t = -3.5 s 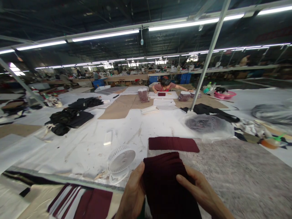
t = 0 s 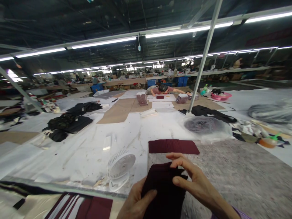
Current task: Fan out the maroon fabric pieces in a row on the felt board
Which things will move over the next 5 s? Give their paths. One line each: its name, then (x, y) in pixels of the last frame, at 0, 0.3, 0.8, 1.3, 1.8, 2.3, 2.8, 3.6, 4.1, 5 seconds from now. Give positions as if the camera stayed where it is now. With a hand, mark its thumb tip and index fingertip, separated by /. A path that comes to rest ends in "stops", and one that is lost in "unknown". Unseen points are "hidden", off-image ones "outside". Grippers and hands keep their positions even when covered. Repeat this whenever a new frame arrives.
stack of maroon fabric pieces: (164, 192) (159, 185) (167, 184) (170, 189) (172, 190) (175, 190) (177, 179) (202, 150) (195, 148) (194, 148)
left hand: (159, 188)/(162, 171) (152, 179)/(151, 164) (157, 176)/(153, 159) (143, 159)/(156, 154) (144, 158)/(156, 157) (164, 185)/(155, 160) (168, 170)/(162, 158) (146, 170)/(145, 165) (146, 169)/(144, 163) (147, 169)/(144, 161)
right hand: (171, 177)/(171, 171) (175, 184)/(166, 170) (177, 182)/(168, 172) (181, 182)/(173, 174) (182, 184)/(175, 174) (184, 181)/(176, 176) (186, 167)/(181, 165) (196, 143)/(198, 144) (189, 141)/(189, 142) (189, 142)/(189, 142)

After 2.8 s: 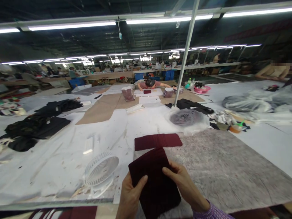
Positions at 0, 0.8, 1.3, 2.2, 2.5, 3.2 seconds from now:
stack of maroon fabric pieces: (154, 181) (184, 142) (179, 140) (178, 141) (177, 140) (179, 138)
left hand: (145, 173)/(141, 159) (131, 169)/(131, 164) (131, 168)/(129, 162) stops
right hand: (163, 167)/(159, 164) (179, 136)/(180, 137) (173, 135)/(174, 135) (173, 135)/(174, 135) (174, 135)/(174, 135) (172, 137)/(169, 133)

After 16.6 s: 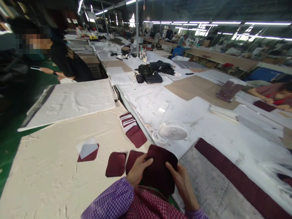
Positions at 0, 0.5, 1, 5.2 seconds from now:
stack of maroon fabric pieces: (159, 169) (115, 161) (109, 168) (99, 184)
stack of maroon fabric pieces: (133, 161) (133, 161) (133, 161) (149, 151)
left hand: (154, 160)/(157, 155) (113, 156)/(114, 154) (105, 165)/(104, 164) unknown
right hand: (166, 162)/(164, 165) (175, 169)/(174, 166) (175, 177)/(173, 174) (166, 137)/(168, 124)

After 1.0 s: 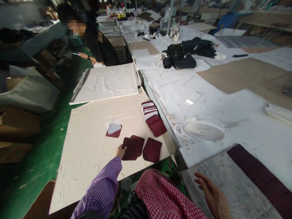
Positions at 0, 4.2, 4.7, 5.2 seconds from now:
stack of maroon fabric pieces: (131, 149) (129, 169) (129, 169) hidden
stack of maroon fabric pieces: (152, 150) (189, 153) (186, 151) (263, 181)
right hand: (199, 179)/(196, 175) (212, 140)/(213, 123) (203, 137)/(221, 122) outside/(256, 164)

